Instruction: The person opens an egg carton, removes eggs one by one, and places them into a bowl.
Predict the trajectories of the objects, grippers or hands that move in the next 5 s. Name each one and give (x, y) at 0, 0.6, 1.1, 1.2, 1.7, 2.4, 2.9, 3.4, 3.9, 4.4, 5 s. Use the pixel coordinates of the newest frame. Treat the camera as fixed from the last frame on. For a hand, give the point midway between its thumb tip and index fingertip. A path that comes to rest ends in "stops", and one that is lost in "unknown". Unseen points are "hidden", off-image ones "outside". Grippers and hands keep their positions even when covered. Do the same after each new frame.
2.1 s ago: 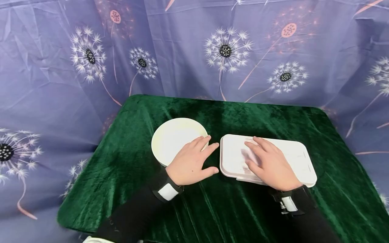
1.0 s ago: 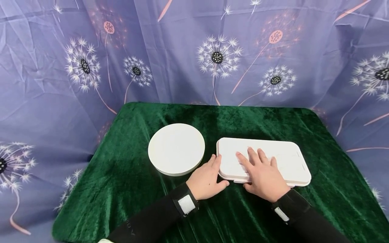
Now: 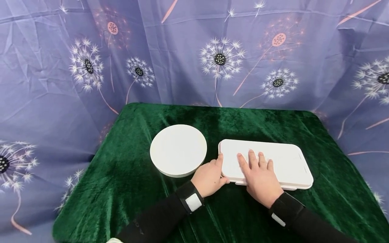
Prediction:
pink egg carton with hinged lid: (265, 163) (265, 163) (265, 163) (266, 162) (268, 155) (266, 140) (258, 137) stops
left hand: (227, 166) (226, 166) (225, 166) (224, 167) (227, 179) (226, 181) (226, 181) (226, 181) (227, 179) (228, 171) (228, 167)
right hand: (245, 168) (246, 171) (245, 173) (246, 173) (253, 154) (254, 113) (245, 115) (241, 135) (245, 129) (238, 149) (229, 161)

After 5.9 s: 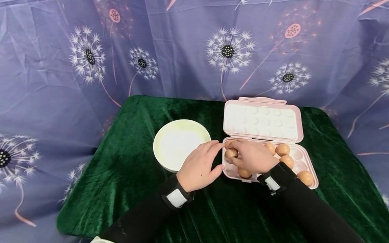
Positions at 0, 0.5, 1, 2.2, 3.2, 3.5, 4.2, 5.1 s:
brown egg: (231, 155) (217, 150) (204, 151) (180, 159) hidden hidden (178, 161) (178, 161)
left hand: (225, 155) (218, 153) (210, 151) (186, 156) (202, 153) (214, 154) (221, 154) (217, 154)
right hand: (231, 154) (215, 151) (204, 150) (200, 151) (222, 147) (234, 144) (232, 144) (230, 146)

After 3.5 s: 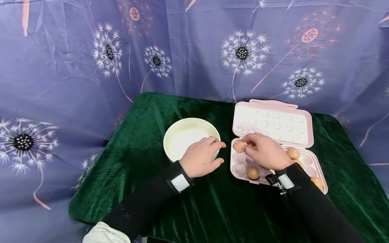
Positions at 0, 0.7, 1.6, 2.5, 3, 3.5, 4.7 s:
brown egg: (239, 146) (239, 147) (239, 146) (239, 143) (229, 143) (225, 144) (200, 128)
left hand: (225, 153) (232, 154) (228, 154) (227, 151) (229, 147) (228, 145) (204, 129)
right hand: (245, 145) (242, 145) (240, 147) (240, 143) (230, 142) (226, 142) (221, 140)

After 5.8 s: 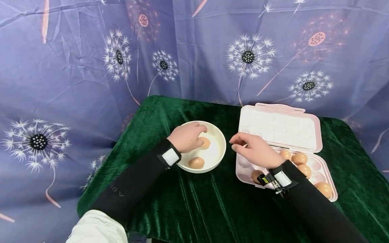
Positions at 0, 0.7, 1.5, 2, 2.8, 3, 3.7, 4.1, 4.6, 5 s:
brown egg: hidden (258, 152) (256, 151) (257, 151) (215, 142) (212, 142) (187, 143) (189, 149) (189, 151) (184, 153)
left hand: (207, 137) (215, 156) (208, 151) (209, 150) (221, 146) (218, 145) (192, 145) (193, 151) stops
right hand: (234, 145) (260, 146) (258, 152) (257, 149) (216, 143) (214, 143) (225, 141) (224, 144) (225, 146) (239, 144)

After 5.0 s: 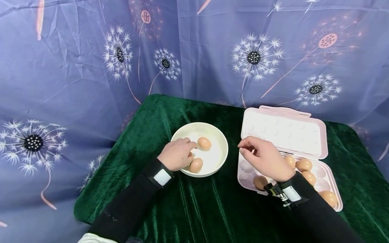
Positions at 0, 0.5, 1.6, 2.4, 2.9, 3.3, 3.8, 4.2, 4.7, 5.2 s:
brown egg: (261, 183) (261, 183) (260, 182) (241, 164) (232, 159) (220, 146) (202, 134) (202, 138) (202, 143) (200, 143)
left hand: (196, 152) (216, 155) (231, 165) (240, 165) (236, 161) (223, 147) (205, 133) (204, 136) (204, 142) (224, 148)
right hand: (243, 149) (263, 158) (257, 181) (244, 161) (234, 156) (236, 151) (238, 158) (239, 160) stops

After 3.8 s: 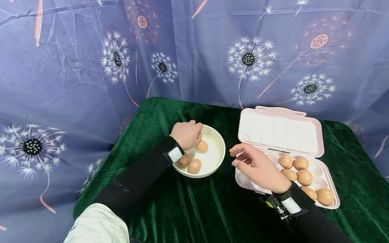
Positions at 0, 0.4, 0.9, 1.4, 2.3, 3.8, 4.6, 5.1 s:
brown egg: (199, 135) (199, 138) (199, 144) (197, 143) (191, 141) stops
brown egg: (285, 161) (285, 161) (285, 161) (285, 161) (283, 160) (278, 156) (238, 156) (234, 156)
left hand: (202, 134) (201, 137) (201, 142) (221, 148) (238, 168) (236, 164) (242, 158) (238, 157)
right hand: (234, 158) (235, 159) (235, 160) (237, 161) (277, 154) (277, 151) (243, 152) (238, 151)

